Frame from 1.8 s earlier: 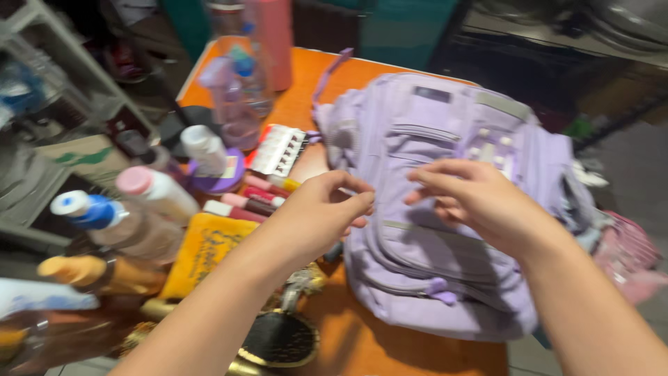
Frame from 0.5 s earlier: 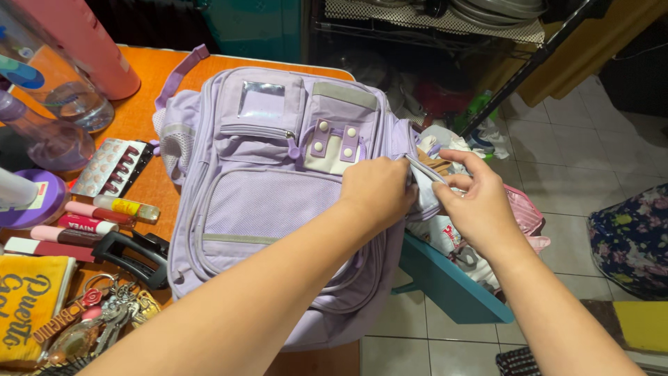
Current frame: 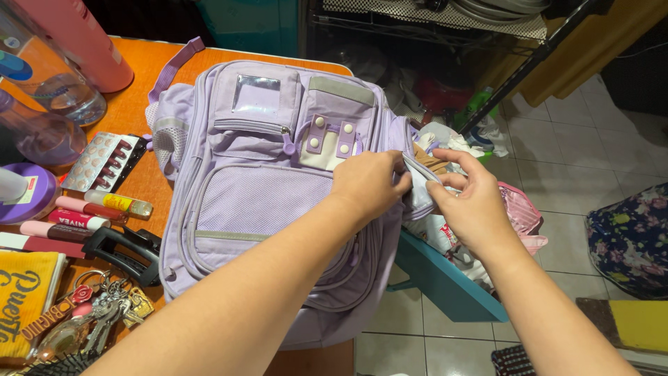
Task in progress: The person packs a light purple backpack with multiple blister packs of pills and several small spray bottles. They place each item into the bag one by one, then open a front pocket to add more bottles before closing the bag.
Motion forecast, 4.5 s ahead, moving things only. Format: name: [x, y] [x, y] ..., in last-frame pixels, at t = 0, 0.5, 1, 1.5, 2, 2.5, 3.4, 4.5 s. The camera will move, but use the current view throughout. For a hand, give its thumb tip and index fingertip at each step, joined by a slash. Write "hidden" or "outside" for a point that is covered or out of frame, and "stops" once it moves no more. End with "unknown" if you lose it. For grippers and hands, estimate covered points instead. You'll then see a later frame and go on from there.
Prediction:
black pill blister pack: hidden hidden [354, 198] [177, 225] [51, 258] outside outside [99, 156]
left hand: [407, 178]/[397, 171] [402, 182]/[403, 175] [326, 206]/[318, 215] [131, 232]/[148, 245] outside/[49, 256] outside outside [1, 236]/[36, 248]
right hand: [428, 186]/[431, 154] [427, 189]/[428, 155] [410, 171]/[412, 156] [216, 188]/[219, 182] [114, 252]/[108, 234] [58, 266]/[78, 235] [60, 208]/[72, 209] [117, 148]/[129, 139]

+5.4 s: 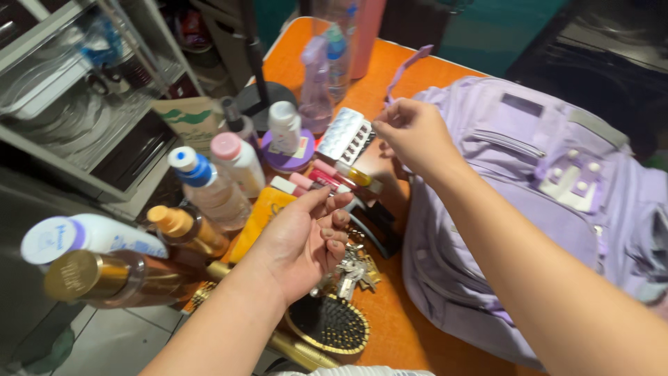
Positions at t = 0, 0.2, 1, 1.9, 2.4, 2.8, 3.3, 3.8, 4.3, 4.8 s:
light purple backpack: [527, 214] [527, 214] [502, 219] [493, 217] [494, 218] [492, 217] [502, 221] [490, 219] [494, 219] [524, 222]
silver blister pack of maroon capsules: hidden hidden hidden hidden hidden hidden hidden hidden [656, 238] [611, 237]
left hand: [327, 187]/[347, 200] [368, 196]/[385, 206] [643, 258]/[657, 272] [662, 276]/outside [644, 239]/[644, 224] [643, 247]/[637, 234] outside/[646, 233] [635, 214]/[598, 221] [644, 212]/[623, 225] [559, 216]/[544, 222]
right hand: [376, 125]/[379, 126] [444, 156]/[442, 156] [661, 270]/outside outside outside outside outside outside outside/[661, 241] outside/[628, 212]

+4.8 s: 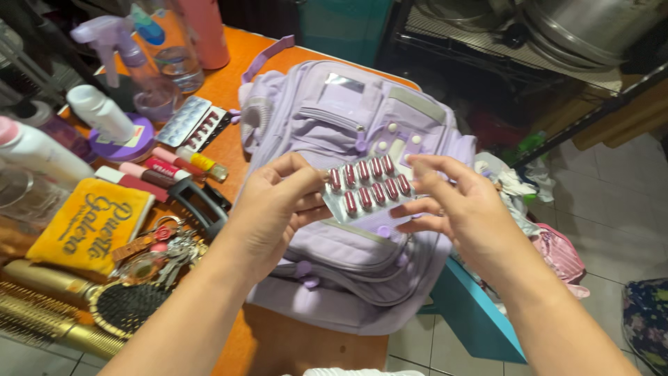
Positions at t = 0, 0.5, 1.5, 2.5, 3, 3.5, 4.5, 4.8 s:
silver blister pack of maroon capsules: [367, 187] [251, 191] [128, 188] [117, 182] [119, 178] [127, 180] [146, 172] [137, 183]
left hand: [320, 172]/[310, 179] [205, 167]/[224, 165] [80, 167]/[139, 182] [84, 167]/[115, 135] [87, 170]/[127, 147] [89, 173]/[128, 152] [129, 182]/[144, 177] [126, 191]/[164, 176]
right hand: [418, 171]/[406, 165] [307, 179]/[299, 177] [193, 172]/[194, 189] [187, 197]/[155, 173] [183, 184]/[192, 161] [188, 181]/[194, 157] [179, 181]/[181, 167] [182, 181]/[183, 177]

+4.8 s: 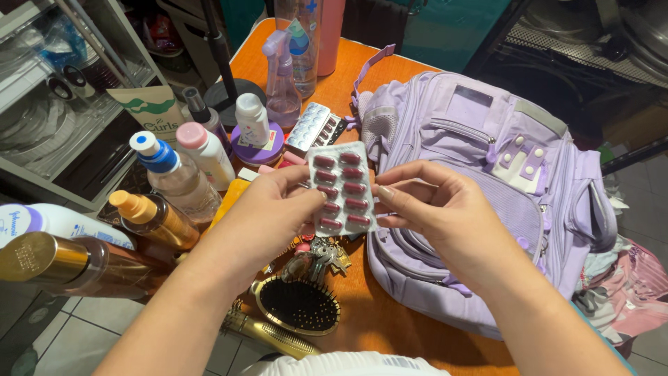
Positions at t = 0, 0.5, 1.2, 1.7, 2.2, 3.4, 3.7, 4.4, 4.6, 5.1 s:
light purple backpack: [480, 198] [480, 198] [480, 198] [480, 198] [480, 198] [451, 204] [453, 206] [456, 203] [455, 204] [472, 205]
silver blister pack of maroon capsules: [341, 189] [337, 197] [319, 129] stops
left hand: [324, 196]/[341, 182] [320, 193]/[326, 177] [299, 188]/[305, 188] [301, 185]/[307, 186] [361, 187]/[364, 186] [563, 248]/[559, 226] [560, 251]/[559, 229] [564, 255]/[578, 200] [583, 256]/[578, 192] [583, 235]/[568, 208]
right hand: [389, 190]/[377, 186] [369, 202]/[363, 194] [336, 128]/[336, 124] [329, 136]/[333, 132] [422, 154]/[416, 151] [602, 240]/[594, 225] [574, 240]/[587, 234] [587, 233]/[594, 231] [595, 208]/[607, 211] [571, 205]/[584, 206]

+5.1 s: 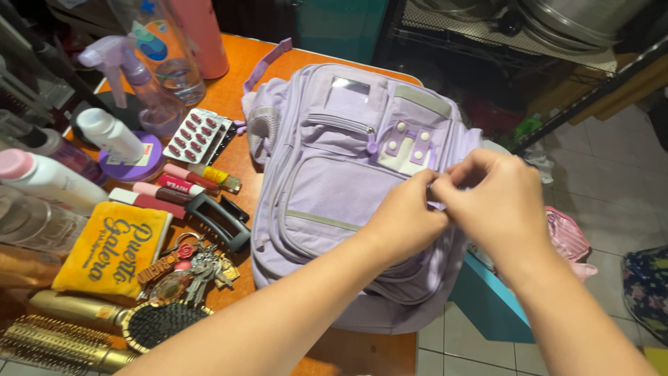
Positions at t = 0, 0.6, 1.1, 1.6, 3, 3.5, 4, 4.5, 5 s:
black pill blister pack: hidden [339, 194] [231, 217] [192, 221] [141, 215] [130, 202] [200, 127] [197, 133] [183, 137]
left hand: [454, 213]/[445, 186] [317, 189]/[326, 188] [184, 217]/[209, 218] [134, 210]/[170, 212] [106, 216]/[111, 207] [110, 207]/[113, 175] [121, 215]/[136, 195] [128, 208]/[141, 189] [153, 212]/[166, 199]
right hand: [438, 184]/[454, 183] [363, 181]/[366, 162] [288, 209]/[287, 195] [244, 211]/[248, 200] [181, 237]/[165, 212] [169, 213]/[164, 200] [214, 123]/[221, 121] [210, 133]/[220, 127] [197, 124]/[206, 120]

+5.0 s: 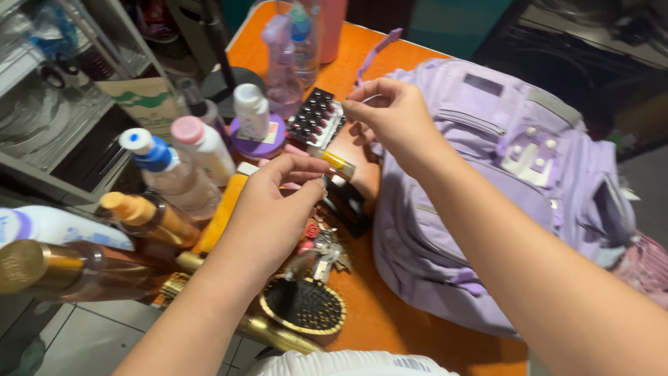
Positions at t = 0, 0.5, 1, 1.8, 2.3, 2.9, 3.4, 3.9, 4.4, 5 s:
light purple backpack: [491, 194] [491, 194] [475, 195] [454, 192] [459, 190] [459, 195] [445, 195] [453, 194] [494, 203] [494, 203]
red pill blister pack: hidden hidden hidden hidden hidden hidden [562, 219] [509, 212] [476, 195] [402, 209]
left hand: [322, 187]/[326, 176] [480, 237]/[481, 225] [608, 249]/[614, 241] [583, 219]/[577, 209] [586, 225]/[583, 205] [603, 216]/[601, 209] [570, 219]/[551, 220] [515, 221]/[496, 223] [476, 203]/[453, 180] [369, 189]/[374, 176]
right hand: [348, 106]/[351, 102] [602, 201]/[633, 172] [627, 218]/[608, 211] [624, 224]/[621, 226] [631, 220]/[627, 219] [627, 223]/[626, 220] [560, 183]/[552, 184] [563, 182]/[594, 156] [518, 182]/[487, 166] [452, 207]/[429, 183]

